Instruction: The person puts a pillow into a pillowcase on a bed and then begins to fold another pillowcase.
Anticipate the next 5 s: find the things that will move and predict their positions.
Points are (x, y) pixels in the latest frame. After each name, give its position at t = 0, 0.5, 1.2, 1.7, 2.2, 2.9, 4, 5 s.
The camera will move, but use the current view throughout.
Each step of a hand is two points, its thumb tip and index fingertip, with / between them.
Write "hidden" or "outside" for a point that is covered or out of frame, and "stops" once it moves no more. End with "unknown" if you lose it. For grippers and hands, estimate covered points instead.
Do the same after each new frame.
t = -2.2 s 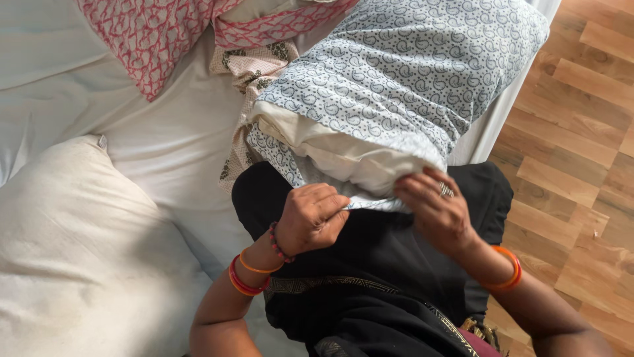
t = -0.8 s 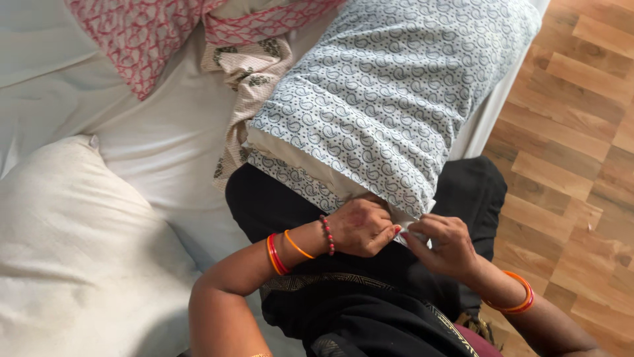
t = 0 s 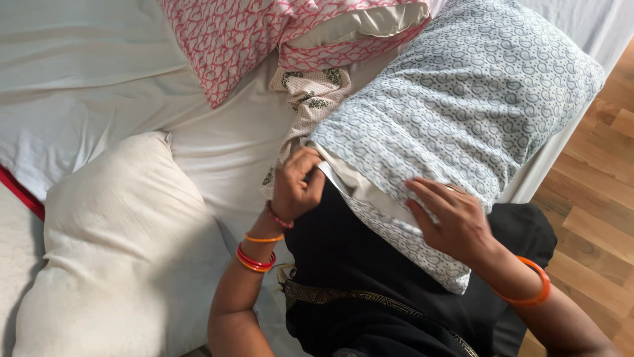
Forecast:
pillow in blue paisley pillowcase: (458, 124) (465, 126) (448, 129) (444, 125) (464, 116) (409, 32) (239, 11) (239, 11)
plain cream pillow: (124, 253) (124, 253) (124, 253) (124, 253) (124, 253) (124, 253) (124, 253) (260, 223)
white pillowcase with green floral motifs: (309, 107) (309, 107) (309, 107) (309, 107) (309, 107) (309, 107) (309, 107) (487, 185)
left hand: (319, 166)/(322, 162) (330, 204)/(310, 205) (317, 115)/(305, 128) (377, 212)/(373, 168) (404, 188)/(414, 147) (350, 125)/(307, 85) (211, 288)/(233, 275) (450, 205)/(436, 150)
right hand: (407, 202)/(406, 184) (363, 206)/(346, 192) (386, 227)/(392, 200) (437, 206)/(443, 202) (549, 176)/(554, 164) (290, 98)/(288, 77) (312, 154)/(301, 140) (573, 205)/(550, 180)

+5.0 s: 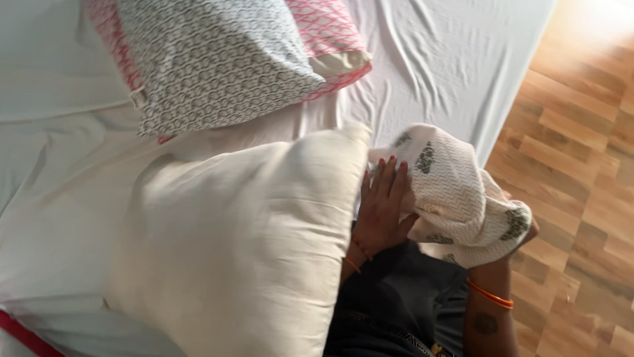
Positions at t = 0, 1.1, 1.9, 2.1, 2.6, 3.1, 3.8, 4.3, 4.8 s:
plain cream pillow: (243, 243) (229, 204) (288, 167) (258, 174) (276, 174) stops
white pillowcase with green floral motifs: (451, 193) (401, 212) (519, 272) (511, 253) (374, 240) (365, 252) (352, 174) (353, 176) (339, 171)
left hand: (420, 213)/(403, 164) (289, 142)/(265, 119) (403, 253)/(408, 194) (334, 200)/(357, 164) (385, 168)/(393, 167) (401, 203)/(417, 195) (191, 143)/(223, 127) (269, 113)/(263, 83) (396, 302)/(418, 275)
right hand: (523, 206)/(502, 185) (455, 185)/(419, 184) (612, 322)/(574, 242) (596, 312)/(582, 236) (365, 347)/(326, 300) (340, 340)/(310, 305) (427, 279)/(412, 251) (387, 301)/(366, 270) (437, 184)/(461, 160)

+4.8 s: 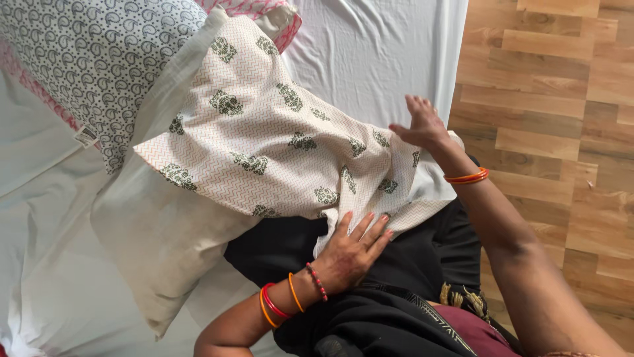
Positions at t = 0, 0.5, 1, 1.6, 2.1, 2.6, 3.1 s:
white pillowcase with green floral motifs: (287, 149) (277, 150) (373, 11) (375, 67) (385, 68) (380, 72) (377, 77)
left hand: (373, 260)/(385, 227) (261, 219)/(268, 198) outside outside (335, 165)/(333, 139) (334, 165)/(332, 161) (333, 159)/(335, 149)
right hand: (389, 128)/(405, 97) (413, 170)/(421, 165) outside (418, 128)/(398, 123) (405, 146)/(400, 146) (418, 152)/(423, 138) (395, 189)/(398, 151)

